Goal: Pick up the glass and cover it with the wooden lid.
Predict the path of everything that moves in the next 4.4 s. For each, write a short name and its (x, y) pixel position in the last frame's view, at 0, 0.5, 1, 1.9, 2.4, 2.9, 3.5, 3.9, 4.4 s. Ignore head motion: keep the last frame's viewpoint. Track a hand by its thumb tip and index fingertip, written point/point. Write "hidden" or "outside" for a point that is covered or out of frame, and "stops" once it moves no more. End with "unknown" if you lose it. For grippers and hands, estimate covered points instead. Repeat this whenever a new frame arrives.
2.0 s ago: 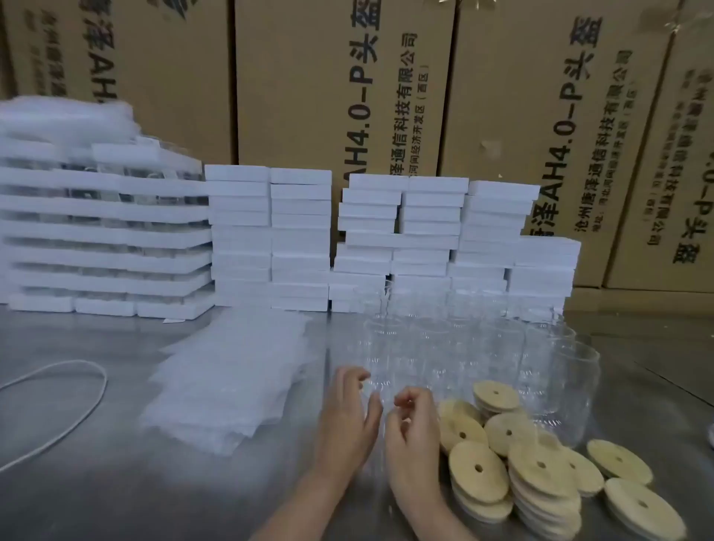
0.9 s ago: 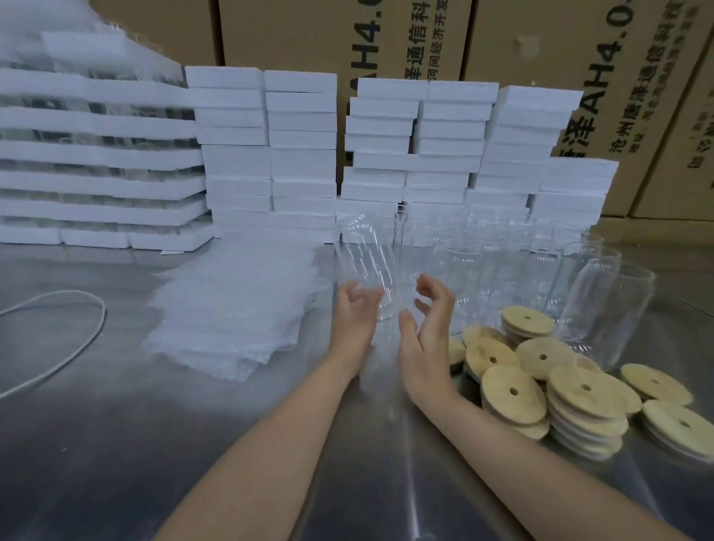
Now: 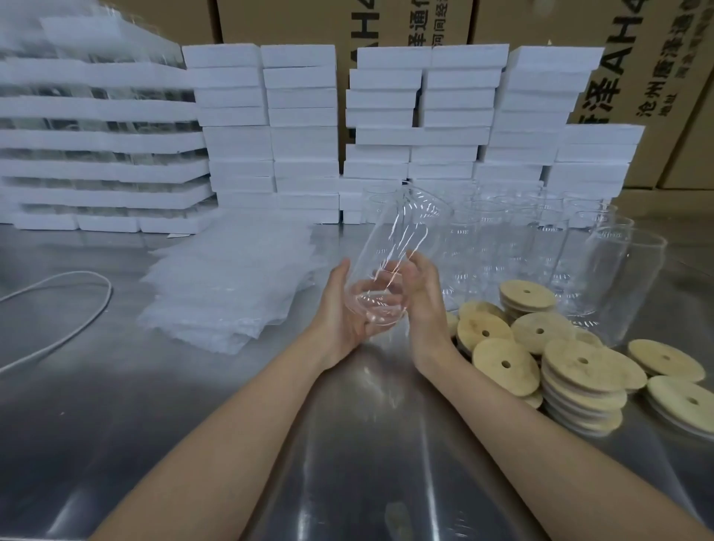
clear drinking glass: (396, 257) (384, 248) (376, 259) (371, 280) (363, 289) (374, 267) (366, 268) (343, 264) (342, 266)
round wooden lid: (451, 325) (451, 325) (451, 325) (451, 325) (451, 325) (451, 325) (428, 316) (412, 310) (392, 303)
left hand: (355, 257)/(392, 281) (361, 253)/(372, 265) (351, 264)/(396, 293) (336, 265)/(365, 278) (321, 257)/(358, 264) (346, 255)/(367, 263) (386, 278)/(359, 257) (363, 268)/(333, 261) (353, 269)/(316, 252)
right hand: (404, 261)/(402, 249) (421, 255)/(400, 253) (385, 264)/(370, 262) (348, 310)/(386, 254) (397, 259)/(342, 277) (400, 261)/(346, 286) (404, 261)/(407, 233) (391, 313)/(379, 286) (391, 274)/(386, 286)

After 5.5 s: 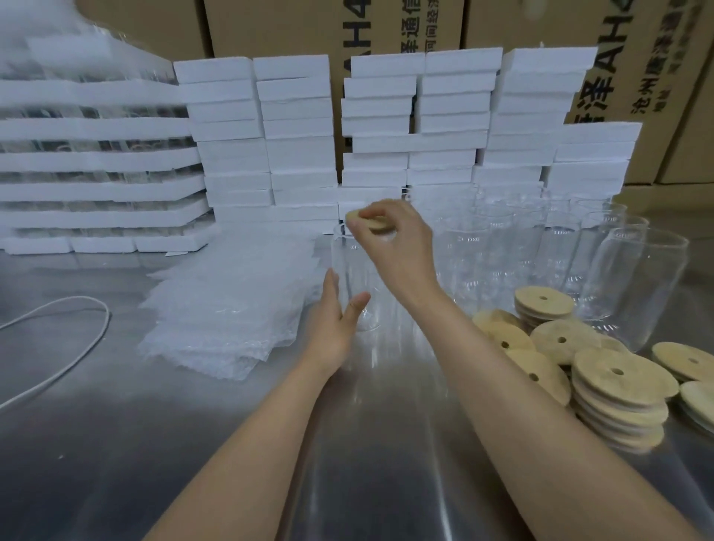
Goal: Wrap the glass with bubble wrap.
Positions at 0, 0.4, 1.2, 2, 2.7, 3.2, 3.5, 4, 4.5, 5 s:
clear drinking glass: (360, 279) (366, 280) (388, 290) (410, 283) (423, 282) (418, 273) (413, 271) (406, 268) (444, 239) (420, 276)
round wooden lid: (370, 222) (362, 228) (398, 255) (428, 253) (441, 251) (439, 246) (435, 245) (437, 250) (511, 219) (472, 237)
bubble wrap bag: (234, 292) (234, 292) (247, 269) (318, 288) (352, 276) (370, 321) (380, 329) (365, 299) (371, 303) (371, 305)
left hand: (368, 288)/(329, 265) (374, 291)/(337, 264) (257, 277)/(260, 279) (320, 261)/(327, 253) (301, 252)/(309, 231) (331, 262)/(334, 281) (394, 327)/(387, 314) (363, 287)/(363, 290) (345, 330)/(358, 288) (351, 285)/(360, 308)
right hand: (352, 221)/(358, 219) (349, 238)/(349, 228) (362, 294)/(414, 232) (385, 277)/(436, 232) (395, 272)/(448, 232) (396, 277)/(446, 227) (387, 269)/(446, 225) (383, 270)/(446, 227) (446, 226)/(537, 205) (418, 258)/(479, 224)

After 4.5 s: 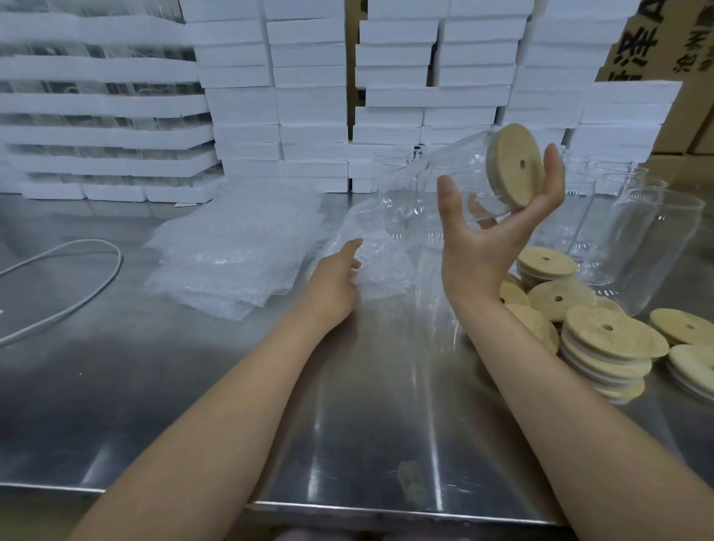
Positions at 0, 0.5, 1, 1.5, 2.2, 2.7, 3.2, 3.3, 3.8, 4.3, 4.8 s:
clear drinking glass: (446, 187) (419, 225) (430, 214) (410, 228) (385, 234) (377, 227) (373, 235) (366, 239) (383, 248) (403, 234) (394, 240)
round wooden lid: (515, 166) (473, 183) (493, 185) (448, 205) (408, 210) (388, 183) (366, 173) (358, 177) (395, 197) (422, 183) (398, 187)
bubble wrap bag: (371, 254) (369, 254) (375, 232) (384, 240) (380, 226) (380, 204) (377, 227) (372, 224) (380, 231) (398, 215) (390, 223)
left hand: (345, 281)/(361, 241) (353, 236)/(361, 260) (388, 276)/(374, 198) (426, 260)/(377, 166) (404, 264)/(355, 186) (412, 239)/(332, 165) (373, 224)/(377, 205) (370, 229)/(369, 202) (340, 227)/(370, 220) (346, 256)/(352, 283) (344, 209)/(371, 239)
right hand: (449, 172)/(546, 155) (417, 205)/(483, 173) (431, 193)/(506, 181) (389, 215)/(459, 202) (389, 232)/(413, 208) (408, 201)/(423, 183) (411, 203)/(416, 203) (412, 206)/(424, 205) (353, 256)/(397, 211) (375, 234)/(418, 195) (363, 244)/(420, 191)

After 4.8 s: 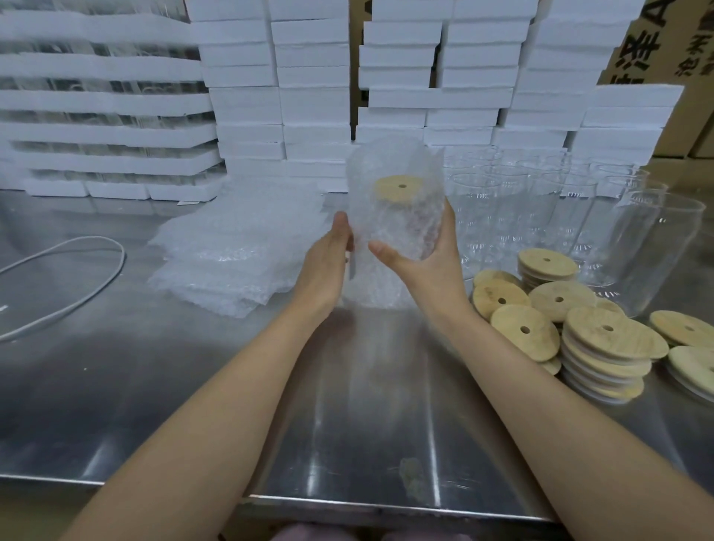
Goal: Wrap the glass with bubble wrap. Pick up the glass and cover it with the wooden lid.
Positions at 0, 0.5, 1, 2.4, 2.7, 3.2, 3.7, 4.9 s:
clear drinking glass: (396, 240) (382, 245) (318, 160) (338, 171) stops
round wooden lid: (400, 187) (384, 191) (307, 103) (337, 133) stops
bubble wrap bag: (393, 223) (385, 229) (320, 136) (343, 156) (342, 161) stops
clear drinking glass: hidden hidden (395, 190) (395, 190) (395, 190) (395, 190) (394, 192) (378, 225)
left hand: (348, 208)/(374, 238) (407, 272)/(384, 201) (352, 140)/(296, 123) (357, 174)/(331, 158) (372, 251)/(353, 233) (416, 224)/(364, 194) (403, 227)/(360, 203) (366, 226)/(381, 239)
right hand: (366, 243)/(423, 191) (373, 233)/(434, 189) (385, 235)/(384, 222) (391, 255)/(383, 241) (400, 257)/(401, 241) (409, 254)/(409, 243) (406, 248)/(397, 238) (367, 250)/(407, 201)

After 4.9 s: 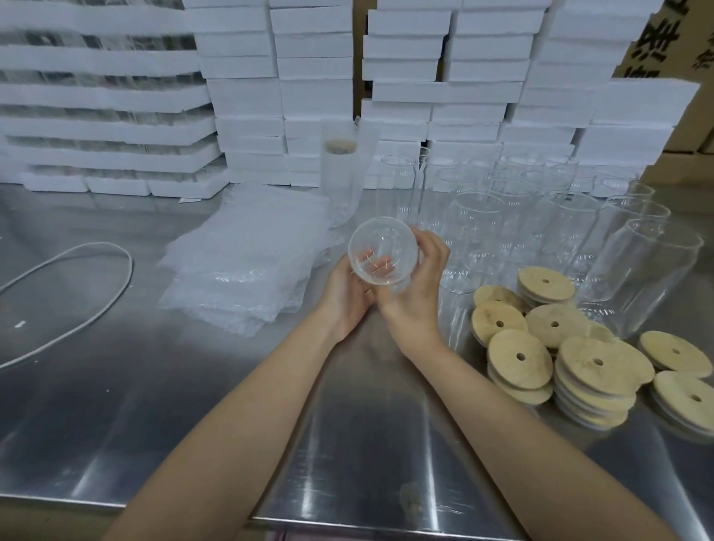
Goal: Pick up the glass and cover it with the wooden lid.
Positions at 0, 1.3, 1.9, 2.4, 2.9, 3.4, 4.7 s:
clear drinking glass: (383, 252) (392, 254) (388, 251) (384, 235) (391, 251) (390, 247) (379, 248)
round wooden lid: (498, 321) (498, 321) (498, 321) (498, 321) (498, 321) (498, 321) (419, 269)
left hand: (371, 249)/(385, 254) (359, 244)/(384, 246) (361, 245)/(387, 251) (375, 241)/(386, 246) (368, 246)/(411, 269) (375, 261)/(377, 245) (401, 275)/(356, 233)
right hand: (371, 271)/(412, 228) (414, 246)/(361, 258) (393, 255)/(408, 232) (422, 244)/(402, 240) (412, 242)/(395, 241) (370, 275)/(424, 218) (422, 240)/(406, 249)

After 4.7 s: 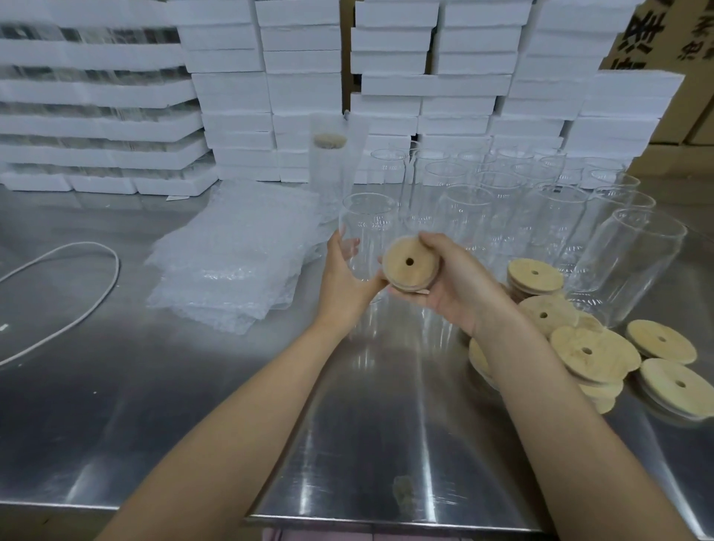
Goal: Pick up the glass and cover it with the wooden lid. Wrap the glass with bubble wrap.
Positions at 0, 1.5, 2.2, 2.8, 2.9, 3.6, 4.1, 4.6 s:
clear drinking glass: (369, 243) (373, 248) (380, 257) (379, 255) (379, 255) (384, 259) (380, 266) (381, 266)
round wooden lid: (409, 263) (416, 202) (377, 207) (381, 204) (381, 204) (410, 223) (406, 223) (405, 222)
bubble wrap bag: (238, 236) (238, 236) (238, 236) (239, 229) (239, 229) (344, 144) (288, 226) (283, 230)
left hand: (392, 269)/(346, 228) (403, 270)/(354, 227) (364, 280)/(362, 233) (286, 246)/(266, 243) (283, 230)/(263, 239) (278, 174)/(299, 183) (226, 212)/(233, 191) (222, 212)/(240, 191)
right hand: (412, 234)/(396, 243) (391, 215)/(413, 184) (367, 212)/(362, 201) (353, 249)/(383, 201) (355, 251)/(384, 206) (366, 257)/(417, 226) (363, 259)/(414, 218) (360, 258)/(417, 214)

